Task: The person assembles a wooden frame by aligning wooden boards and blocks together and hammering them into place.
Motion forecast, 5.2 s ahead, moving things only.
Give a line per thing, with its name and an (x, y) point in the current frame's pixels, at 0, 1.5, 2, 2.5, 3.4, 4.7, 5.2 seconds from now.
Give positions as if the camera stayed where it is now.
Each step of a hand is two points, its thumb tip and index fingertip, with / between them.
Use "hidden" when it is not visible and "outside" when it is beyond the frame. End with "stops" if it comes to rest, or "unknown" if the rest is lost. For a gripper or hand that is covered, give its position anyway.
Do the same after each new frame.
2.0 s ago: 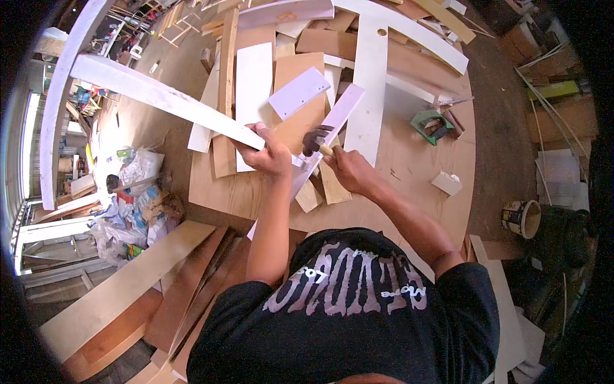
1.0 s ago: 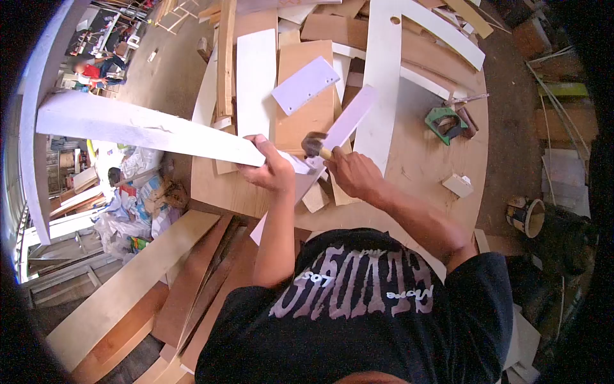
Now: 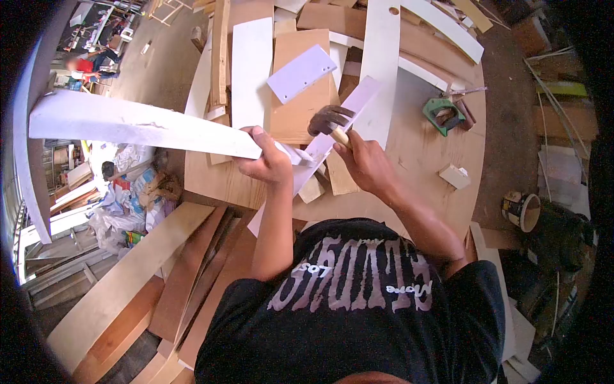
white wooden frame with crosspieces: (182, 132) (163, 121) (90, 193) (152, 167) (169, 157) (195, 157) (169, 119)
claw hammer with wooden handle: (336, 130) (357, 217) (396, 187) (390, 197) stops
small white angled wooden block: hidden hidden (303, 178) (303, 178) (306, 169) (173, 360) hidden
left hand: (258, 127)/(255, 131) (199, 129)/(193, 124) (92, 186)/(109, 168) (43, 239)/(52, 202) (95, 228)/(101, 209) (184, 185)/(178, 177) (175, 190)/(176, 181)
right hand: (338, 145)/(350, 142) (350, 224)/(356, 216) (393, 198)/(403, 186) (351, 178)/(365, 161) (315, 175)/(304, 160) (142, 366)/(125, 213) unknown

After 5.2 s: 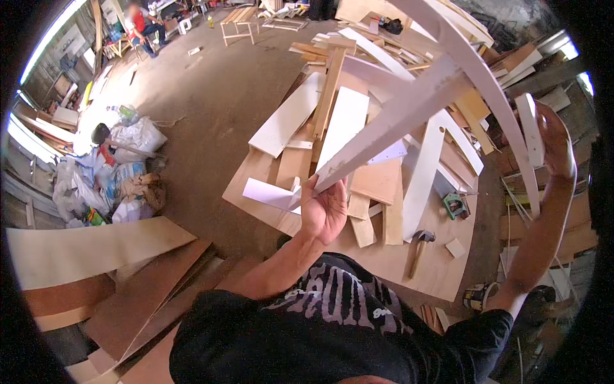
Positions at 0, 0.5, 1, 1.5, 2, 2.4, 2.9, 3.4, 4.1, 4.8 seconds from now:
white wooden frame with crosspieces: (393, 120) (355, 110) (281, 135) (241, 173) (233, 194) (267, 220) (302, 229) (249, 279) (212, 279) (232, 341)
small white angled wooden block: (530, 130) (565, 132) (497, 152) (271, 130) (201, 141) (207, 171) (239, 207) (266, 213) (326, 300) (531, 267)
left hand: (314, 176)/(333, 167) (308, 177)/(321, 164) (272, 216)/(280, 202) (257, 239)/(259, 226) (238, 278)/(257, 261) (243, 274)/(210, 230) (247, 243)/(233, 187) (195, 302)/(157, 244) (159, 277)/(123, 241) (108, 300)/(75, 206)
right hand: (532, 117)/(523, 100) (580, 135)/(563, 110) (515, 145)/(465, 119) (287, 97)/(265, 119) (200, 116)/(211, 154) (191, 159)/(207, 177) (225, 200)/(226, 200) (257, 191)/(252, 189) (325, 295)/(292, 254) (537, 213)/(461, 222)

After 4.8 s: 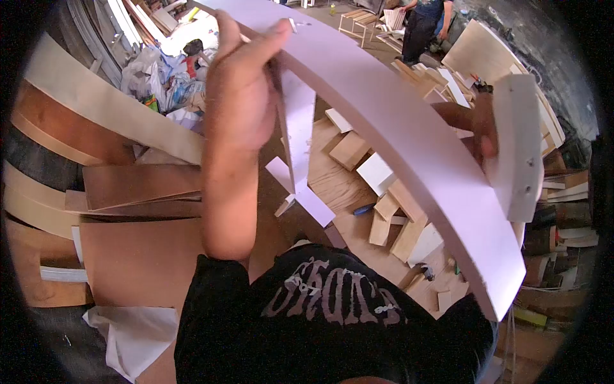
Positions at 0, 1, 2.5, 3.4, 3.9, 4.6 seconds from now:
white wooden frame with crosspieces: (299, 106) (404, 111) (410, 108) (411, 120) (412, 111) (412, 112)
small white angled wooden block: (516, 146) (448, 61) (410, 61) (405, 67) (410, 75) (408, 74)
left hand: (280, 19)/outside (401, 109)/(389, 74) (409, 109)/(359, 46) (401, 108)/(364, 52) (398, 104)/(384, 67) (375, 89)/(379, 68)
right hand: (519, 126)/(466, 116) (456, 51)/(447, 29) (415, 51)/(399, 42) (420, 79)/(399, 56) (423, 79)/(400, 55) (428, 75)/(406, 56)

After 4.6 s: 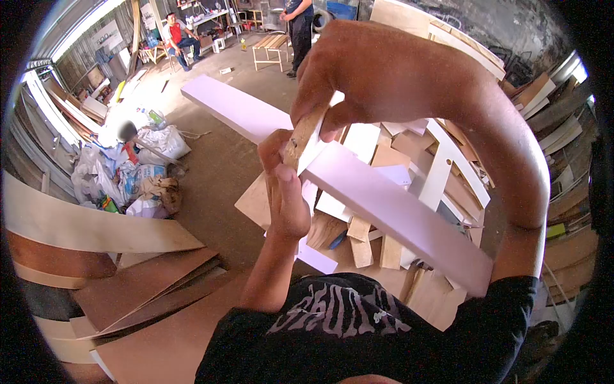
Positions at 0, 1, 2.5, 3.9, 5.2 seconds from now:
white wooden frame with crosspieces: (331, 168) (333, 182) (347, 197) (339, 198) (301, 189)
small white angled wooden block: (309, 134) (306, 147) (329, 143) (323, 141) (262, 125)
left hand: (279, 170)/(281, 130) (286, 186)/(283, 139) (329, 171)/(310, 171) (318, 178)/(298, 177) (287, 169)/(235, 134)
right hand: (328, 132)/(296, 121) (330, 134)/(296, 128) (371, 169)/(318, 66) (455, 205)/(393, 105) (407, 250)/(349, 132)

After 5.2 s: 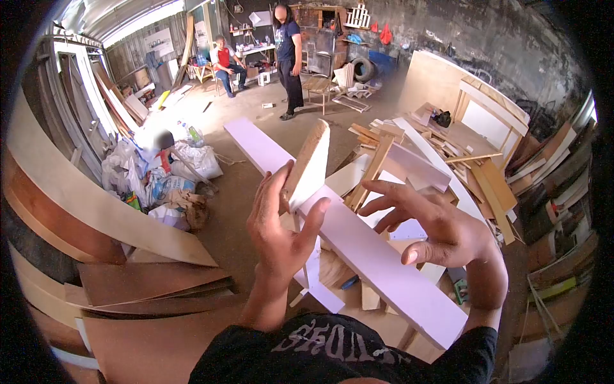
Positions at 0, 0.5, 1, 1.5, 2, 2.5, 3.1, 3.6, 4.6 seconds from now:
white wooden frame with crosspieces: (331, 219) (318, 207) (308, 210) (322, 208) (332, 206) (336, 195) (352, 208) (350, 225) (358, 224)
claw hammer with wooden handle: (408, 338) (408, 338) (408, 338) (408, 338) (408, 338) (408, 338) (408, 338) (408, 338) (423, 315)
small white angled wooden block: (309, 165) (305, 165) (308, 171) (315, 174) (325, 163) (330, 151) (339, 141) (322, 124) (342, 142)
left hand: (322, 202)/(287, 168) (304, 204)/(271, 166) (299, 231)/(269, 178) (304, 217)/(296, 184) (313, 217)/(303, 191) (320, 181)/(310, 169) (339, 169)/(324, 164) (328, 147)/(308, 136) (344, 161)/(342, 128)
right hand: (405, 267)/(373, 179) (388, 291)/(364, 201) (393, 293)/(377, 167) (332, 171)/(306, 108) (310, 169)/(324, 140) (310, 164)/(337, 164) (449, 218)/(446, 205) (400, 313)/(414, 305) (415, 316)/(413, 315)

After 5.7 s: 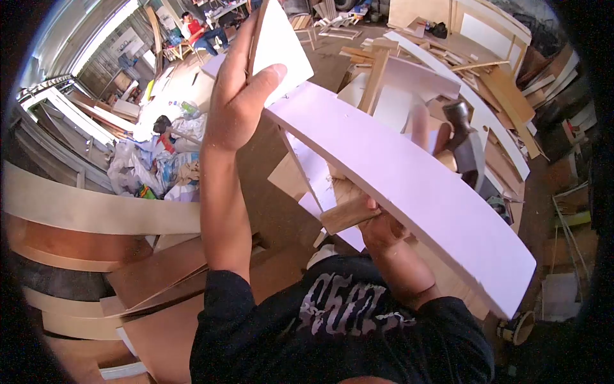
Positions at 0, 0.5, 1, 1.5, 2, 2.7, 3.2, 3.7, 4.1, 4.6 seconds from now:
white wooden frame with crosspieces: (317, 130) (324, 112) (332, 109) (344, 106) (343, 99) (354, 94) (373, 79) (366, 82) (326, 108) (314, 114)
claw hammer with wooden handle: (446, 161) (385, 206) (386, 198) (389, 196) (384, 201) (383, 211) (389, 194) (393, 195) (391, 206) (368, 156)
small white angled wooden block: (280, 53) (290, 44) (285, 45) (291, 49) (295, 44) (306, 42) (311, 40) (299, 45) (293, 44) (308, 56)
left hand: (278, 67)/(269, 10) (295, 62)/(272, 0) (281, 48)/(270, 2) (285, 41)/(281, 3) (292, 40)/outside (305, 34)/outside (314, 24)/outside (293, 20)/outside (274, 23)/outside (295, 29)/(297, 39)
right hand: (391, 177)/(389, 150) (461, 251)/(460, 139) (456, 189)/(455, 134) (451, 199)/(465, 135) (453, 200)/(467, 142) (445, 238)/(471, 167) (451, 240)/(493, 163) (460, 241)/(481, 166) (457, 197)/(418, 180) (354, 175)/(350, 168)

